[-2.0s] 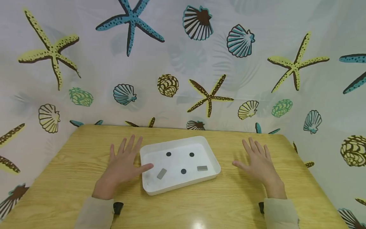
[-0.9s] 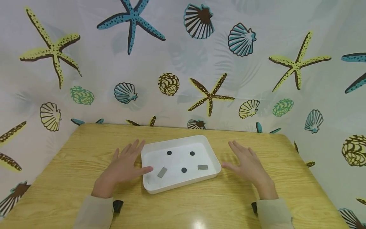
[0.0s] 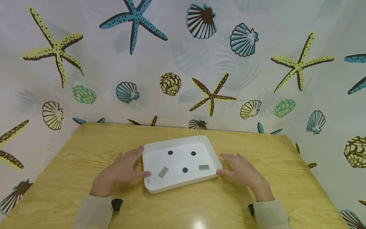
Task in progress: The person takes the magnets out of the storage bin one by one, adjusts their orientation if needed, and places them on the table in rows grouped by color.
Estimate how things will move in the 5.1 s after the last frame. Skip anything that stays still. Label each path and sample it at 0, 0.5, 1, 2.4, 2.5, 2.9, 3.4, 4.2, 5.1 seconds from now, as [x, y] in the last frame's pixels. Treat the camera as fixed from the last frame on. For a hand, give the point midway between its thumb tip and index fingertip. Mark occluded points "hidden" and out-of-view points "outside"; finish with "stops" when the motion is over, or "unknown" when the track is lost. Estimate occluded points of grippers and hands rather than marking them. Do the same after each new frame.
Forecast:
white plastic storage bin: [181, 163] [181, 164] [178, 163] [175, 162] [175, 162] [173, 162] [170, 161] [165, 161] [165, 162]
silver rectangular magnet: [204, 167] [204, 167] [201, 169] [198, 171] [198, 171] [196, 172] [192, 172] [187, 173] [187, 173]
silver rectangular magnet: [164, 172] [164, 172] [160, 171] [156, 168] [156, 168] [155, 168] [151, 167] [146, 167] [146, 167]
black round magnet: [193, 153] [193, 153] [192, 154] [191, 156] [191, 156] [190, 156] [187, 156] [182, 157] [182, 157]
black round magnet: [185, 170] [185, 170] [182, 170] [178, 171] [178, 171] [176, 170] [173, 170] [167, 171] [167, 171]
left hand: [142, 154] [142, 155] [139, 153] [142, 163] [142, 163] [143, 162] [140, 158] [132, 159] [131, 159]
right hand: [206, 158] [203, 161] [202, 163] [198, 164] [197, 165] [195, 165] [191, 166] [188, 171] [179, 161]

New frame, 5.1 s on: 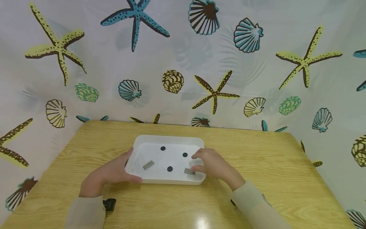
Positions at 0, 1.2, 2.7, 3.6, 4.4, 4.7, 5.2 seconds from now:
silver rectangular magnet: [189, 171] [189, 171] [189, 166] [202, 152] [217, 147] [218, 150] [219, 153]
right hand: [181, 160] [178, 166] [179, 163] [191, 150] [205, 146] [206, 148] [206, 150]

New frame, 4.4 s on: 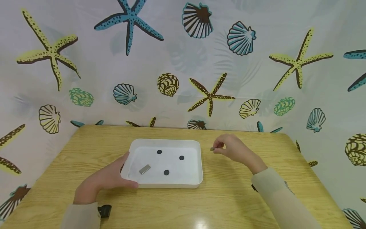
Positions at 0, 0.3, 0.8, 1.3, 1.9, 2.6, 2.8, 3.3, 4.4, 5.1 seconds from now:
silver rectangular magnet: [213, 149] [215, 152] [216, 155] stops
right hand: [202, 148] [203, 150] [203, 153] [203, 153] [203, 153] [204, 150] [204, 146] [196, 141] [157, 143] [143, 153]

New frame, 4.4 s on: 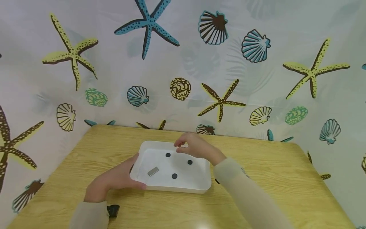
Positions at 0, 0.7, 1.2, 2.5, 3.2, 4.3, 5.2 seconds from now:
silver rectangular magnet: [153, 172] [153, 172] [153, 172] [152, 173] [157, 164] [183, 152] [224, 152]
right hand: [167, 146] [152, 155] [148, 160] [147, 168] [152, 158] [176, 149] [212, 148]

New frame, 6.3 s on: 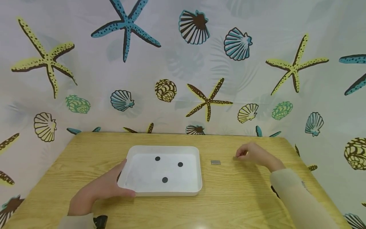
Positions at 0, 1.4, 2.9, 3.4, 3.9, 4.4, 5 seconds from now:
black round magnet: [180, 164] [180, 164] [180, 164] [180, 164] [180, 165] [181, 165] [186, 158]
right hand: [222, 154] [218, 152] [175, 152] [168, 158] [169, 161] [169, 161] [175, 156]

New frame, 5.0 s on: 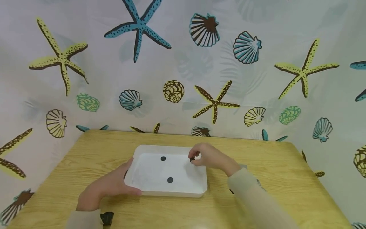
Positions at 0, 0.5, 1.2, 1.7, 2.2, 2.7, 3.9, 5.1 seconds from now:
black round magnet: [192, 159] [208, 161] [221, 169] [221, 177] stops
right hand: [181, 156] [195, 158] [206, 165] [207, 171] [207, 172] [203, 162] [173, 162] [162, 174]

